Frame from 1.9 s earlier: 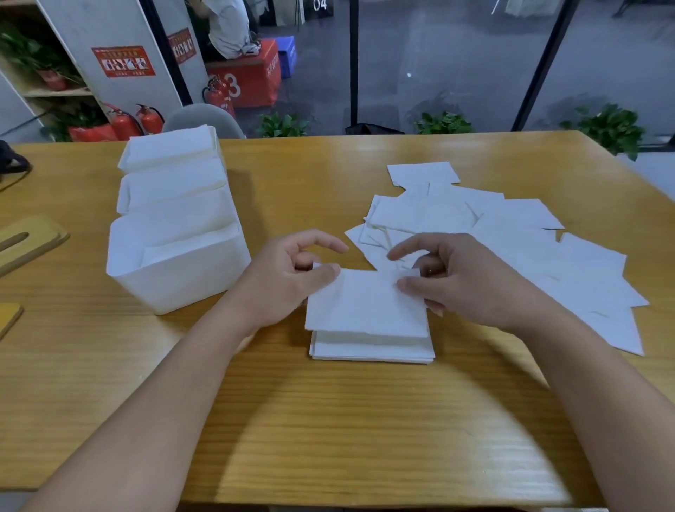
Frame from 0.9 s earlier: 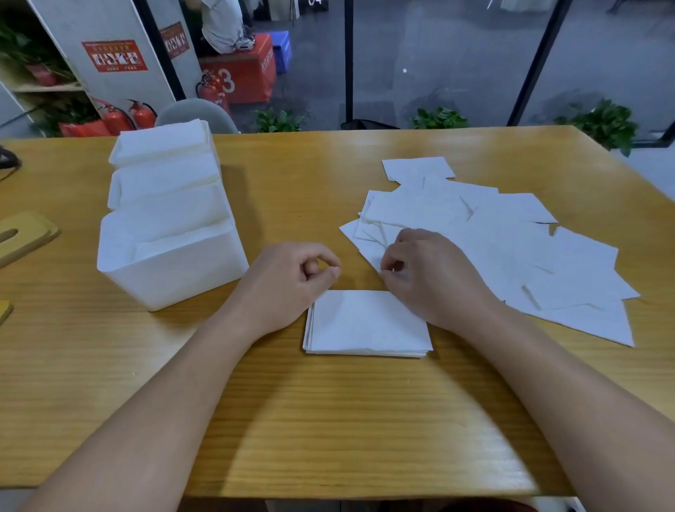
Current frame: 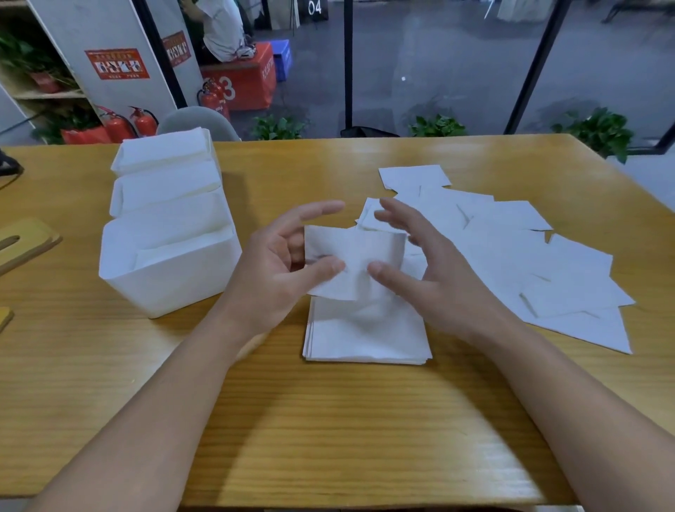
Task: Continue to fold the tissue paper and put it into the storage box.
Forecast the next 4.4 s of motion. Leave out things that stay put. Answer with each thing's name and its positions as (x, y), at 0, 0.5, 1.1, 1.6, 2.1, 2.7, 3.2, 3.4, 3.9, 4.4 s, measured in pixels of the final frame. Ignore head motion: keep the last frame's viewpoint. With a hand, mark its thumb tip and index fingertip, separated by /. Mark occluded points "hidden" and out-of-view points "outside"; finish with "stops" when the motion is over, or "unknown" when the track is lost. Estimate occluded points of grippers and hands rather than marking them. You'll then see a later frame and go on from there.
stack of folded white tissues: (367, 334) (367, 334) (367, 334) (367, 334) (367, 334) (367, 334) (367, 334) (368, 329) (365, 334) (355, 309)
white tissue sheet: (354, 263) (369, 303) (368, 325) (368, 325) (368, 325) (368, 325) hidden hidden hidden hidden
white tissue sheet: (363, 250) (363, 250) (363, 250) (358, 247) (351, 266) (366, 270) (369, 322) (369, 322) hidden hidden
left hand: (339, 264)/(338, 210) (332, 274)/(344, 253) (337, 283)/(337, 274) (329, 263)/(330, 233) (326, 254)/(330, 247) (327, 246)/(334, 250) (337, 294)/(335, 284) (354, 314)/(351, 276) (355, 334)/(350, 279) (340, 293)/(319, 224)
right hand: (374, 267)/(382, 208) (398, 276)/(391, 261) (386, 280)/(388, 276) (382, 269)/(380, 274) (393, 261)/(392, 266) (413, 242)/(409, 247) (403, 297)/(406, 290) (387, 308)/(388, 285) (379, 339)/(383, 311) (373, 298)/(374, 266)

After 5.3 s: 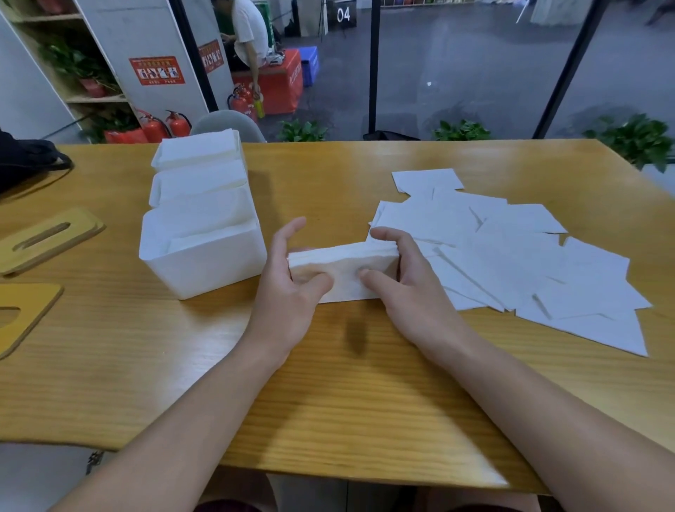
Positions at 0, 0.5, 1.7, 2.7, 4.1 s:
stack of folded white tissues: (344, 271) (344, 278) (330, 300) (184, 207) (211, 218)
left hand: (328, 276)/(310, 218) (322, 285)/(310, 230) (296, 292)/(282, 249) (142, 212)/(149, 213) (203, 232)/(176, 238)
right hand: (367, 270)/(372, 236) (363, 275)/(374, 258) (364, 287)/(368, 279) (217, 191)/(217, 186) (226, 229)/(228, 213)

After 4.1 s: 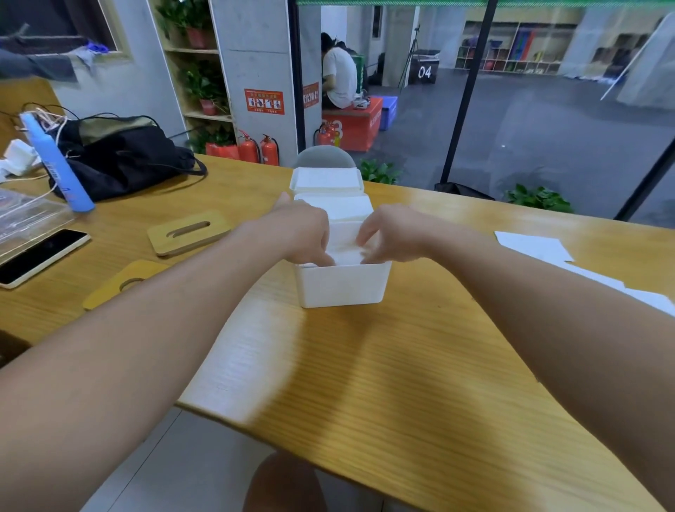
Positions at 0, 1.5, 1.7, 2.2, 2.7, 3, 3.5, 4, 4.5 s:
white tissue sheet: hidden (525, 318) (522, 312) (567, 330) (567, 392) (575, 403) stops
left hand: (340, 257)/(314, 256) (510, 332)/(503, 320) (502, 319)/(495, 312) (522, 307)/(512, 319) (517, 361)/(523, 325) (496, 325)/(502, 319) (497, 326)/(503, 324) (497, 326)/(505, 302) (499, 291)/(503, 296)
right hand: (360, 258)/(360, 243) (543, 334)/(551, 333) (546, 318)/(544, 326) (575, 313)/(568, 316) (545, 368)/(548, 356) (539, 350)/(543, 343) (539, 345)/(548, 349) (556, 327)/(557, 336) (547, 354)/(552, 296)

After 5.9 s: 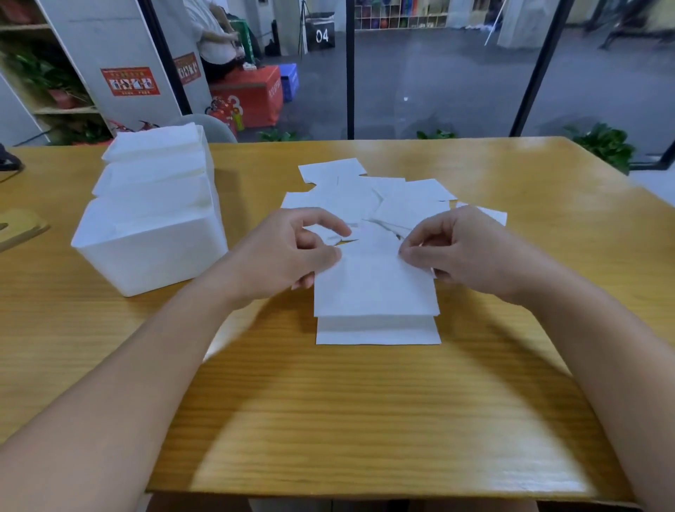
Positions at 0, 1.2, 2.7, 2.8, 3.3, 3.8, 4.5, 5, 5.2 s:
white tissue sheet: (376, 282) (369, 320) hidden hidden hidden hidden hidden hidden hidden
white tissue sheet: hidden (359, 266) (365, 313) (365, 318) (372, 306) stops
white tissue sheet: hidden hidden hidden hidden (437, 258) (434, 255) (376, 238) (371, 241) (373, 276)
left hand: (337, 250)/(346, 238) (345, 263)/(337, 255) (339, 278)/(338, 264) (339, 284)/(341, 267) (348, 282)/(337, 262) (351, 276)/(359, 256) (340, 232)/(332, 237) (333, 216)/(335, 224) (342, 241)/(336, 251)
right hand: (409, 251)/(412, 261) (390, 300)/(397, 293) (404, 284)/(409, 284) (402, 291)/(407, 289) (423, 274)/(431, 269) (408, 241)/(414, 249) (397, 248)/(398, 246) (412, 221)/(412, 230) (410, 249)/(416, 254)

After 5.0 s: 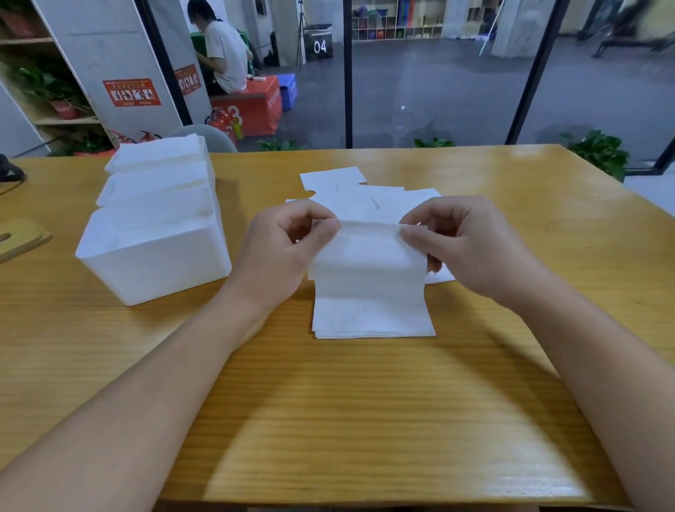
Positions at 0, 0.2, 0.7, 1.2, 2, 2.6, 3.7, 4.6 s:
white tissue sheet: (370, 249) (373, 284) (370, 280) (375, 293) (375, 310) (377, 312) (371, 306) (381, 313)
left hand: (333, 225)/(334, 232) (342, 249)/(336, 259) (338, 243)/(340, 245) (331, 209)/(350, 240) (349, 281)/(346, 271) (347, 294)/(338, 290) (342, 272)/(346, 269) (347, 282)/(345, 279)
right hand: (410, 230)/(410, 238) (409, 256)/(415, 261) (397, 249)/(403, 245) (391, 269)/(397, 272) (396, 282)/(405, 283) (399, 293)/(406, 288) (397, 286)/(395, 286) (400, 284)/(414, 287)

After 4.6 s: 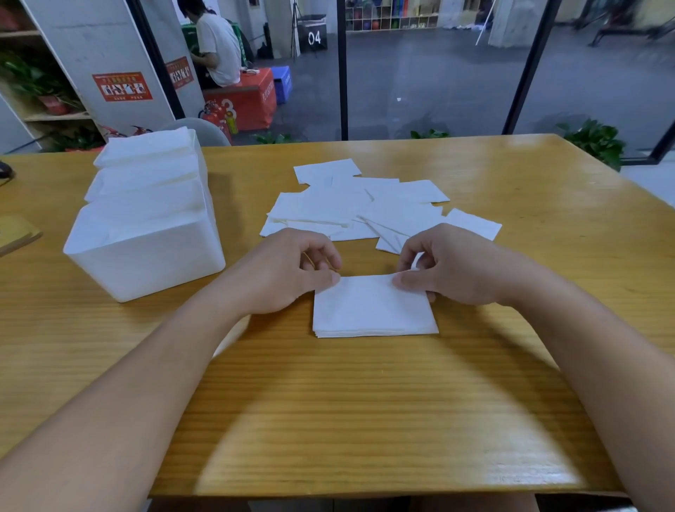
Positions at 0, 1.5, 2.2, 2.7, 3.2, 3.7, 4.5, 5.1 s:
white tissue sheet: hidden (376, 238) (380, 271) (384, 305) (377, 311) (377, 311) (377, 311) hidden
white tissue sheet: hidden hidden hidden hidden (409, 236) (368, 248) (370, 293) (374, 304)
left hand: (340, 274)/(339, 272) (339, 240)/(336, 240) (343, 234)/(342, 242) (344, 274)/(346, 272) (342, 260)/(343, 265) (337, 242)/(344, 244) (333, 258)/(348, 248) (343, 273)/(345, 263)
right hand: (395, 276)/(409, 279) (398, 243)/(402, 247) (409, 251)/(418, 260) (400, 279)/(416, 273) (413, 250)/(411, 256) (403, 235)/(398, 241) (413, 271)/(415, 273) (403, 255)/(413, 255)

